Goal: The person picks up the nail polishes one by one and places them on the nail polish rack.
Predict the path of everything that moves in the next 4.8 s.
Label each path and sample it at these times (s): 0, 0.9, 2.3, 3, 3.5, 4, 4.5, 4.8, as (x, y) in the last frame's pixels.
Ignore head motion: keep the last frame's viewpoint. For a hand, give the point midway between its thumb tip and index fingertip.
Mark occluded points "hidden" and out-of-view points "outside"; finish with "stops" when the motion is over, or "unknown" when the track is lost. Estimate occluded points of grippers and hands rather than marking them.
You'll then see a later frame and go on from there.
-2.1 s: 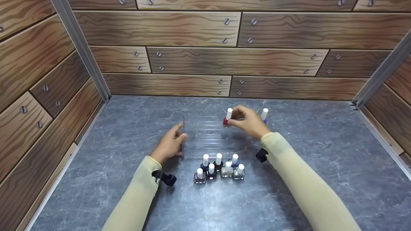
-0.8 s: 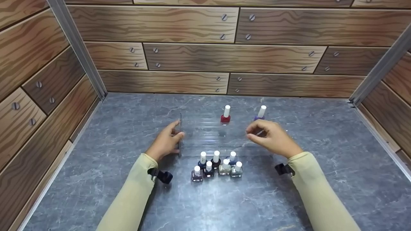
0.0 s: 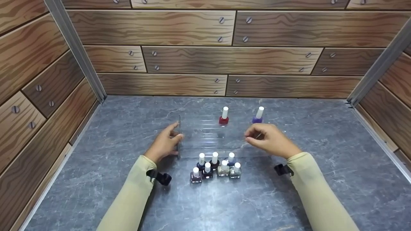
right hand: (250, 142) (250, 144) (240, 159) (237, 162) (236, 162) (242, 163) stops

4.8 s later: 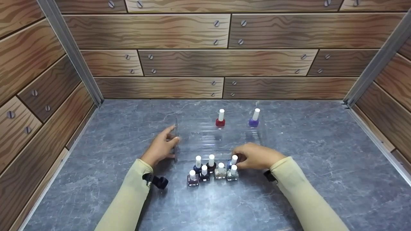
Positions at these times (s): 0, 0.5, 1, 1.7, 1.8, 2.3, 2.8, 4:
light blue nail polish bottle with white cap: (233, 162) (236, 151) (242, 128) (244, 126) stops
right hand: (240, 166) (244, 155) (248, 134) (249, 130) stops

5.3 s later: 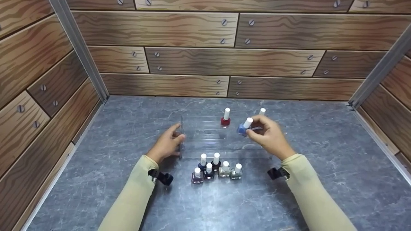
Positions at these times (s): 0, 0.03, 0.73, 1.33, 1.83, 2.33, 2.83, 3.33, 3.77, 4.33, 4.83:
light blue nail polish bottle with white cap: (245, 127) (244, 127) (220, 121) (207, 117) (197, 116) (190, 118) stops
right hand: (251, 131) (251, 131) (227, 125) (213, 120) (204, 119) (197, 121) (195, 123) (196, 122) (217, 122) (255, 138) (248, 160)

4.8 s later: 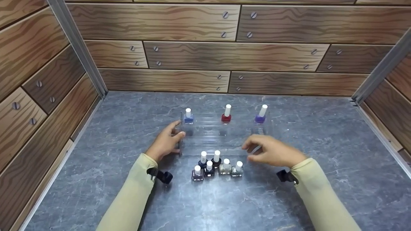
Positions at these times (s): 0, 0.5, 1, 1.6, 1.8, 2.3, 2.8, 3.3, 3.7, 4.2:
grey-green glitter nail polish bottle with white cap: (238, 170) (238, 170) (237, 169) (234, 169) (234, 169) (234, 169) (235, 168) (243, 145) (248, 133) (251, 130)
right hand: (250, 157) (244, 170) (242, 171) (240, 172) (241, 172) (241, 172) (242, 170) (248, 150) (253, 137) (257, 132)

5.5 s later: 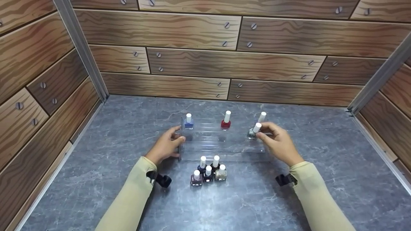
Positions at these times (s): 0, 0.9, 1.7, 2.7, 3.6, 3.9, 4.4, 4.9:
grey-green glitter nail polish bottle with white cap: (254, 132) (265, 130) (263, 133) (263, 136) stops
right hand: (260, 134) (270, 133) (269, 135) (268, 137) (273, 134) (276, 133) (264, 138) (258, 144)

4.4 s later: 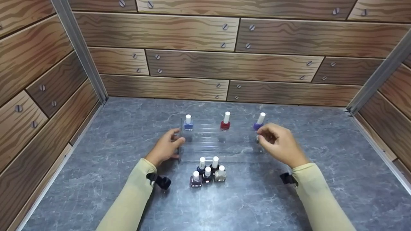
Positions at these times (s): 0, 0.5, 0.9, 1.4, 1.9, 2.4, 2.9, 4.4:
right hand: (263, 139) (257, 145) (257, 146) (256, 147) (243, 156) (230, 172) (229, 175) (234, 172)

